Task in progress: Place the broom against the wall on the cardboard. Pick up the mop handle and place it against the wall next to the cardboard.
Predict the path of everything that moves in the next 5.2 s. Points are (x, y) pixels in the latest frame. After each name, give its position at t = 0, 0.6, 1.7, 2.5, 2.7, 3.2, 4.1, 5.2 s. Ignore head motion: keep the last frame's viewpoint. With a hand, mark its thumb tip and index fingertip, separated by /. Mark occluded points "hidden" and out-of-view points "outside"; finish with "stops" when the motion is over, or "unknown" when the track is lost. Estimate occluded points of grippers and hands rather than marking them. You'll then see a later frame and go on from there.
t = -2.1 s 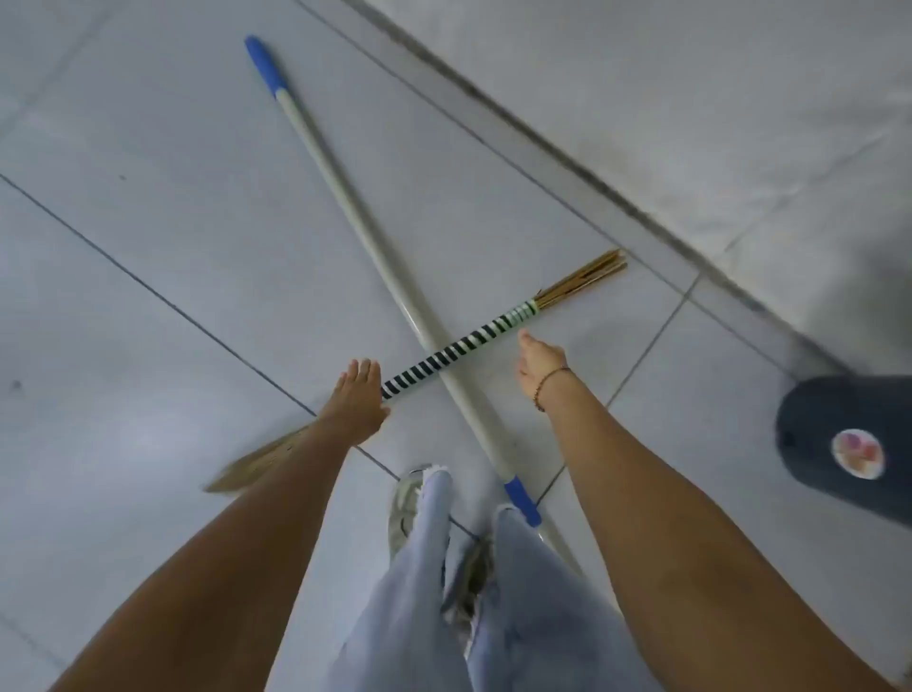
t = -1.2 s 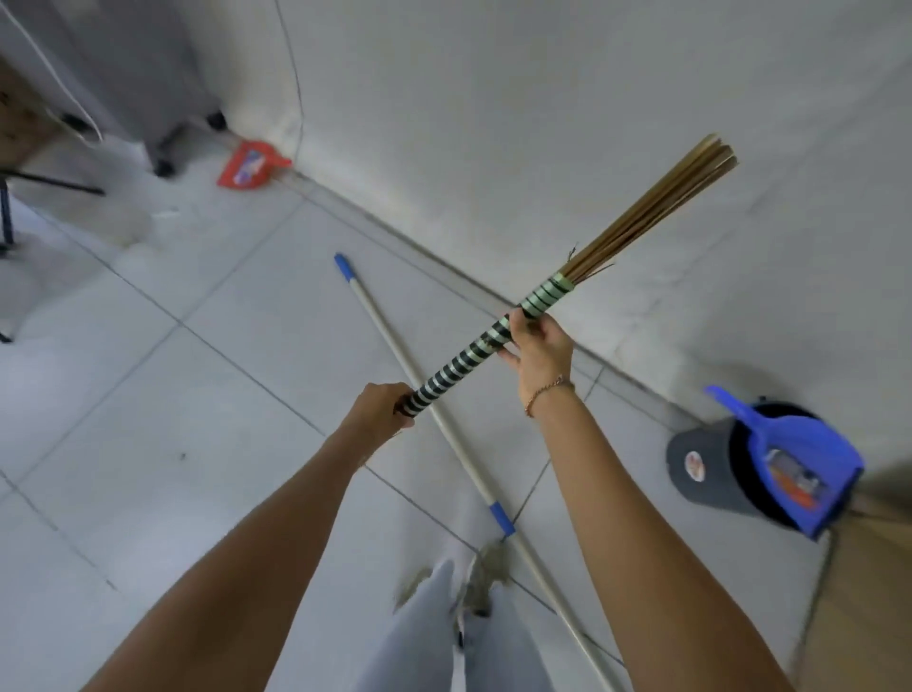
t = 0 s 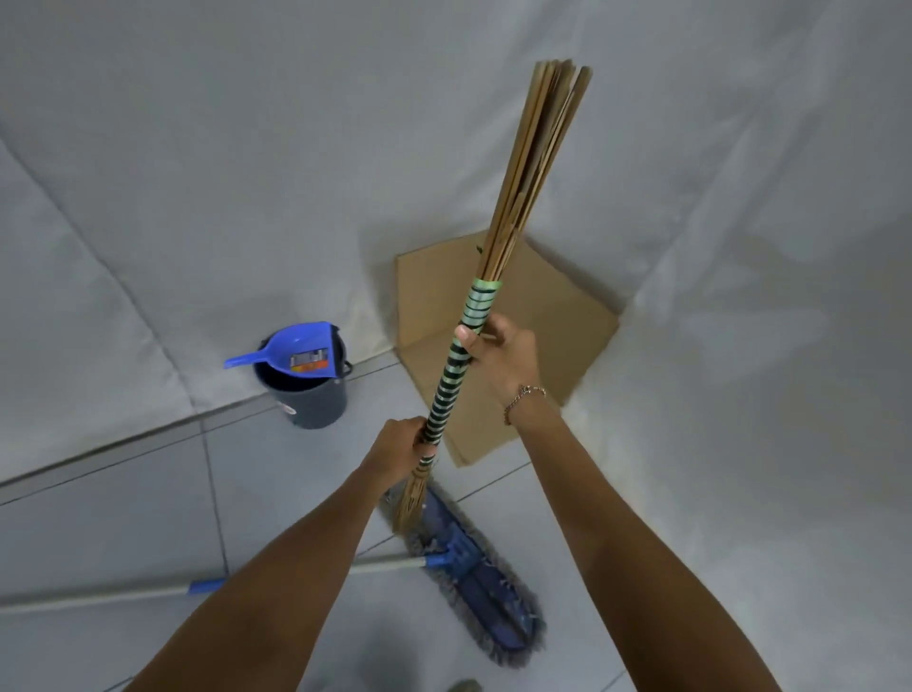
straw broom with striped handle: (449, 385) (522, 283) (497, 256) (493, 268) stops
left hand: (433, 449)/(428, 439) (523, 314)/(518, 310) (507, 251)/(506, 250) (491, 266)/(486, 265) (502, 239)/(498, 250) (512, 268)/(503, 282) (553, 466)/(532, 464) (146, 605)/(146, 611)
right hand: (453, 332)/(460, 320) (549, 218)/(551, 207) (519, 187)/(520, 186) (510, 221)/(510, 224) (520, 234)/(516, 238) (547, 284)/(542, 282) (609, 421)/(615, 430) (265, 537)/(260, 541)

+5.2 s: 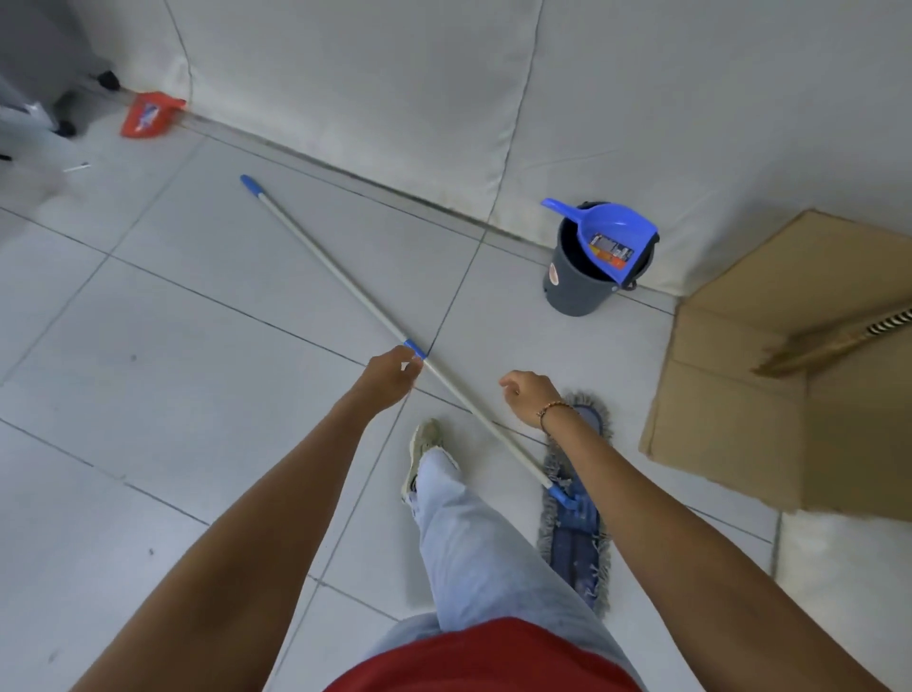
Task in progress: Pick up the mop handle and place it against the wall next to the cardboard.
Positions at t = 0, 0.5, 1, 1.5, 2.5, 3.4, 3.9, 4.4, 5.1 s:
blue dust mop with white handle: (413, 348) (413, 348) (413, 348) (414, 347) (593, 172) outside outside outside outside
left hand: (419, 360)/(412, 359) (373, 275)/(368, 276) (367, 288)/(364, 292) (377, 296)/(377, 307) outside outside outside outside outside
right hand: (511, 388)/(501, 384) (457, 314)/(450, 319) (434, 333)/(433, 333) (417, 359)/(427, 362) (580, 223)/(580, 216) outside outside outside outside

